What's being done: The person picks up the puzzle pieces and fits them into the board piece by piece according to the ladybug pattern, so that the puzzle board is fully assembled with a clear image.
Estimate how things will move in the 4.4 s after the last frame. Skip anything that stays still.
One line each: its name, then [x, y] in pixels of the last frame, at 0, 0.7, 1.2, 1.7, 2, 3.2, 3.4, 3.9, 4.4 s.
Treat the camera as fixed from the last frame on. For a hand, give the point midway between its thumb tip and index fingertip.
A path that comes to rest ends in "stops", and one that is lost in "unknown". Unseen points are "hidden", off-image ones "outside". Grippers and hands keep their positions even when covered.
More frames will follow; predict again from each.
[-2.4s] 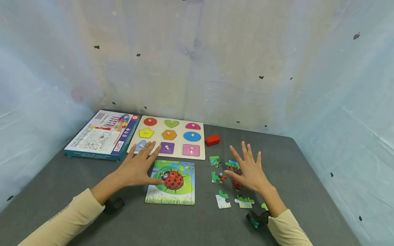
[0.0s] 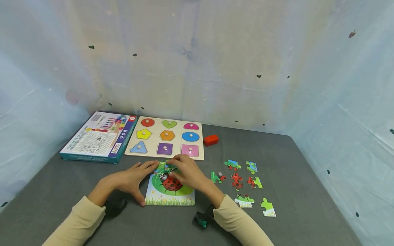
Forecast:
right hand: [165, 170] [159, 176] [157, 173] [160, 171] [160, 172] [162, 170] [168, 168] [209, 157] [229, 162]

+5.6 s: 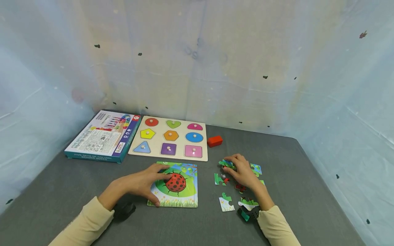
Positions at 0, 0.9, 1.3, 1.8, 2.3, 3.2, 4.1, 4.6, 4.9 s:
blue and green edge puzzle piece: [227, 165] [179, 166] [177, 169] [178, 169] [178, 169] [181, 169] [178, 166] stops
left hand: [164, 191] [164, 191] [163, 192] [164, 190] [166, 190] [174, 191] stops
right hand: [221, 166] [175, 167] [170, 171] [170, 174] [170, 174] [174, 172] [195, 167] [235, 158] [248, 159]

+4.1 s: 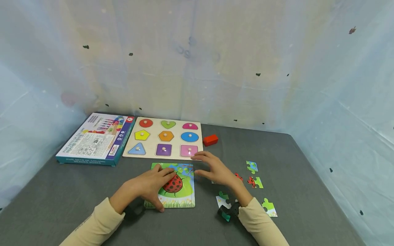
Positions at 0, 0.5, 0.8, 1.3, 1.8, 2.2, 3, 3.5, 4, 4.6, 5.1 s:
blue sky corner puzzle piece: [252, 167] [252, 167] [252, 167] [252, 167] [252, 165] [252, 165] [234, 159] [198, 164] [186, 171] stops
right hand: [191, 167] [231, 156] [243, 157] [252, 160] [250, 167] [250, 167] [231, 161] [194, 166] [181, 175] stops

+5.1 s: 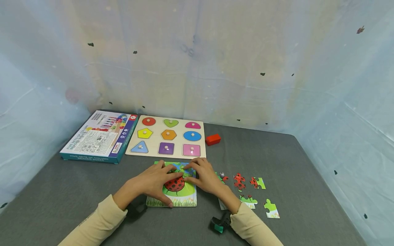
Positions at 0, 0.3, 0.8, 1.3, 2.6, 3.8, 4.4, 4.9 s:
left hand: [176, 190] [176, 190] [177, 190] [177, 190] [167, 187] [155, 187] stops
right hand: [181, 176] [181, 175] [181, 176] [182, 176] [182, 175] [197, 169] [220, 178] [217, 180]

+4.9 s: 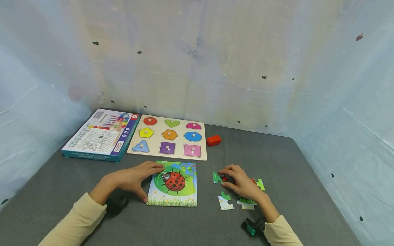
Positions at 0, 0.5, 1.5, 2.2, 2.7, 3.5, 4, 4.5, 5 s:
ladybug head puzzle piece: [220, 178] [196, 172] [162, 179] stops
right hand: [218, 180] [194, 174] [161, 185] stops

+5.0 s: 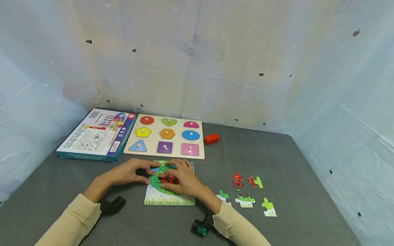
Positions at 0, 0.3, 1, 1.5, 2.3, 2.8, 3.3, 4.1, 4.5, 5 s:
left hand: [147, 182] [147, 181] [149, 182] [151, 182] [152, 186] [153, 186] [153, 188] [153, 184] stops

